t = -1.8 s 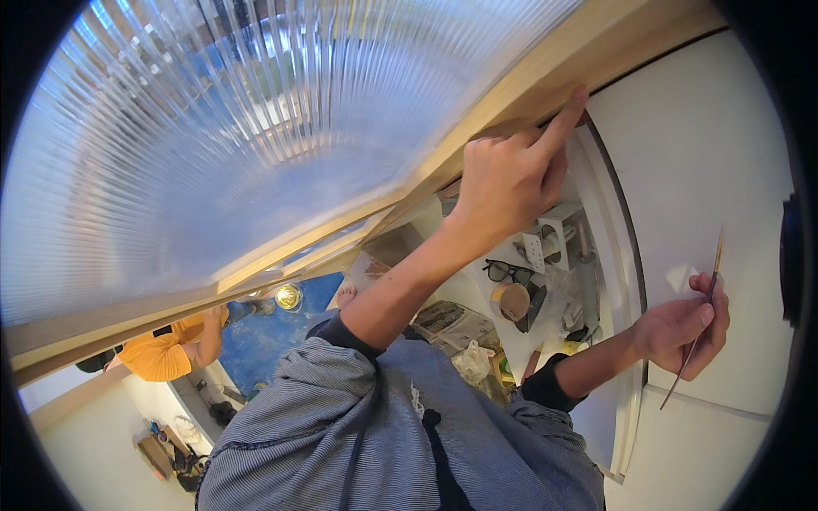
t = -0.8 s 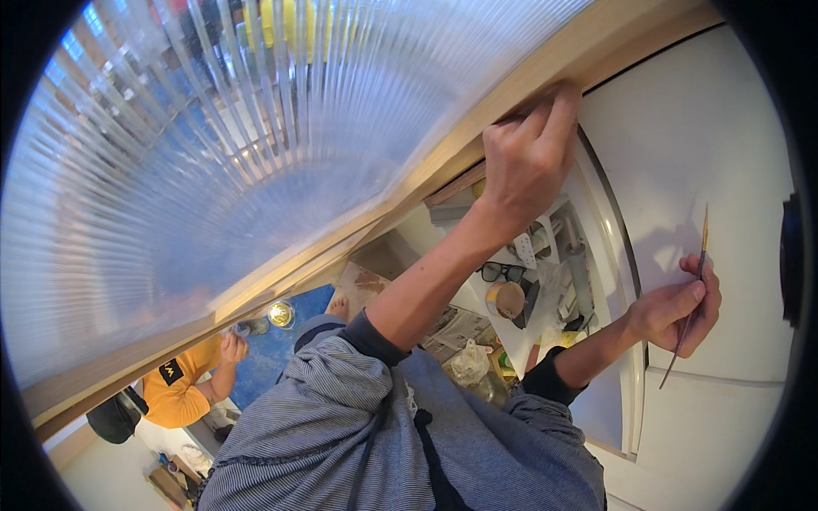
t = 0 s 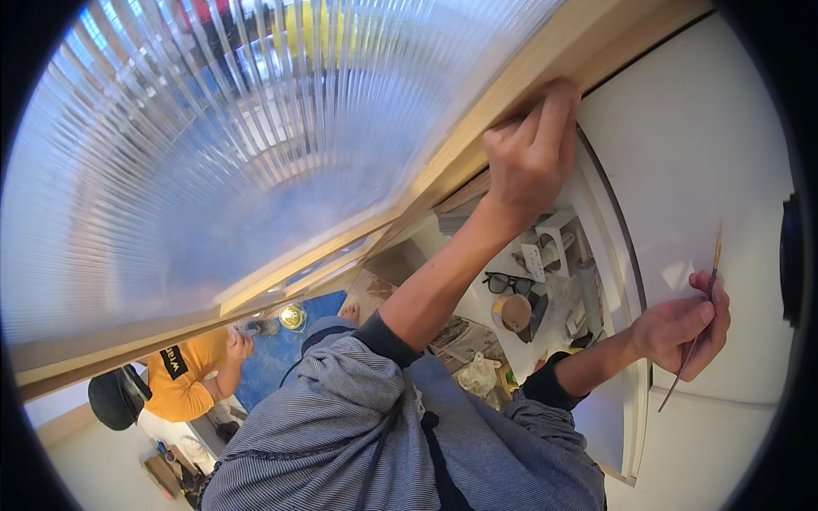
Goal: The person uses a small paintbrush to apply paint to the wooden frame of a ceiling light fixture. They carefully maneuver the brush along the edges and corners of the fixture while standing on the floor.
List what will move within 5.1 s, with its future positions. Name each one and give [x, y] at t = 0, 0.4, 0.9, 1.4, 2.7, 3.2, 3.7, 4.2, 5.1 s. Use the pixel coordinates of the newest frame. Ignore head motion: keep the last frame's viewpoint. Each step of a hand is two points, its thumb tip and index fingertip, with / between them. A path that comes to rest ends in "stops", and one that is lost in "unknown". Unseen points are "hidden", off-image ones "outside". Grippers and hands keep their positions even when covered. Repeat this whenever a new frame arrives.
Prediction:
left hand: [563, 98]/[570, 90] [555, 103]/[558, 94] [558, 102]/[559, 94] [562, 101]/[560, 93] [562, 105]/[557, 96] [570, 104]/[568, 97] [557, 107]/[553, 97] [560, 105]/[557, 99] [558, 105]/[551, 96]

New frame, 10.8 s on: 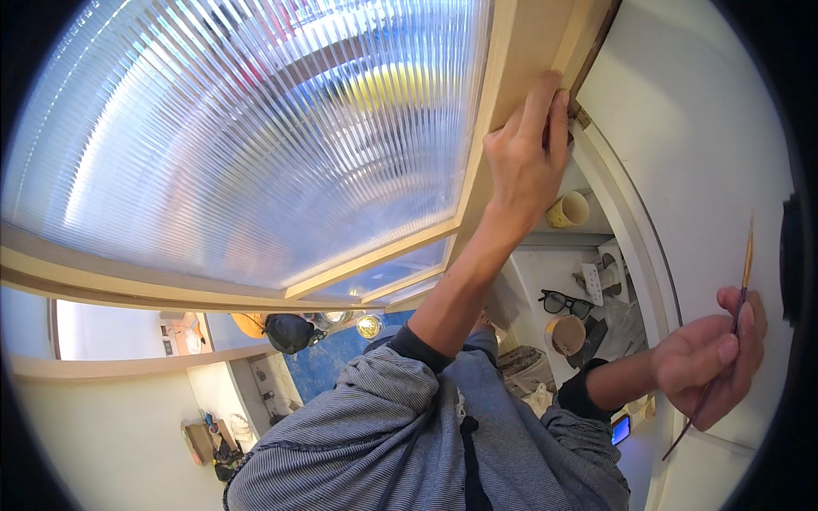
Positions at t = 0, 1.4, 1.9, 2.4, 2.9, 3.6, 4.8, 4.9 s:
small thin paintbrush: [734, 332] [736, 335] [739, 335] [742, 333] [742, 326] [745, 328] [747, 320] [746, 320]
left hand: [557, 98]/[553, 90] [558, 89]/[555, 91] [539, 108]/[540, 105] [535, 127]/[532, 120] [558, 110]/[557, 88] [558, 105]/[555, 95] stops
right hand: [734, 348]/[754, 311] [734, 353]/[755, 317] [738, 350]/[755, 323] [739, 350]/[759, 319] [744, 329]/[761, 306] [745, 337]/[763, 315] [747, 331]/[762, 310] [747, 331]/[761, 310]

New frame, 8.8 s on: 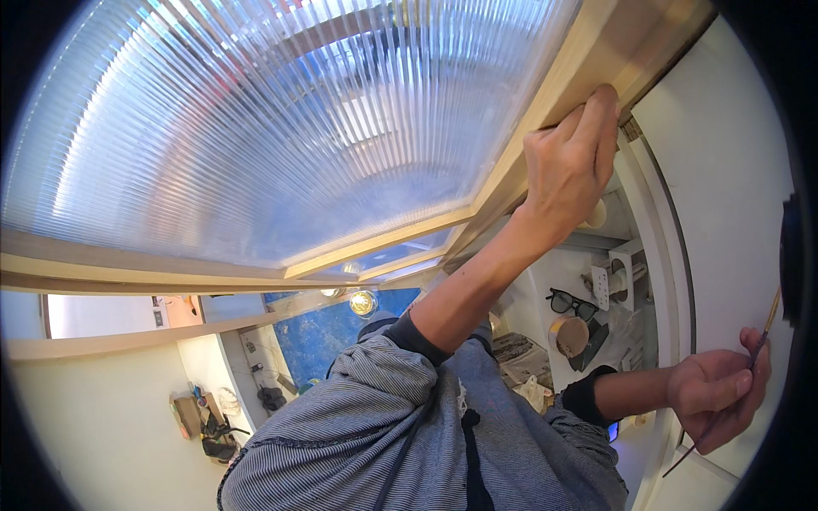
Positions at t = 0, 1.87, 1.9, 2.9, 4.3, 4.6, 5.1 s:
small thin paintbrush: [749, 368] [749, 369] [749, 369] [747, 377] [107, 331] hidden hidden
left hand: [608, 113]/[607, 100] [613, 114]/[609, 100] [613, 114]/[608, 100] [607, 134]/[603, 121] [112, 322]/[111, 312] [116, 301]/[114, 274] [115, 300]/[113, 269]
right hand: [749, 381]/[762, 363] [749, 385]/[761, 368] [749, 385]/[761, 368] [738, 386]/[760, 368] [605, 103]/[624, 112] stops

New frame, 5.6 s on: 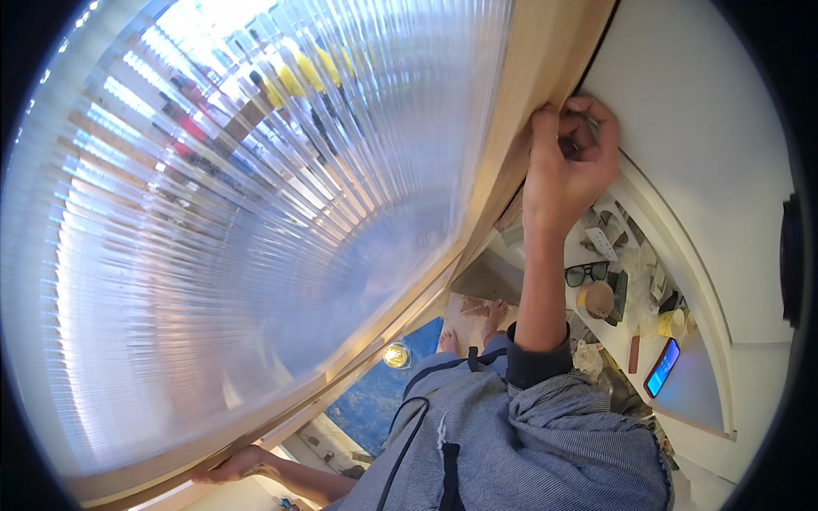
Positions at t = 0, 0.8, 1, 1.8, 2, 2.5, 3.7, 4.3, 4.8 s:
right hand: [544, 106]/[566, 102] [540, 104]/[560, 103] [540, 104]/[559, 107] [543, 105]/[561, 110] [545, 104]/[562, 114] [548, 111]/[562, 123] [555, 109]/[568, 112] [549, 110]/[559, 117] [553, 127]/[561, 124]

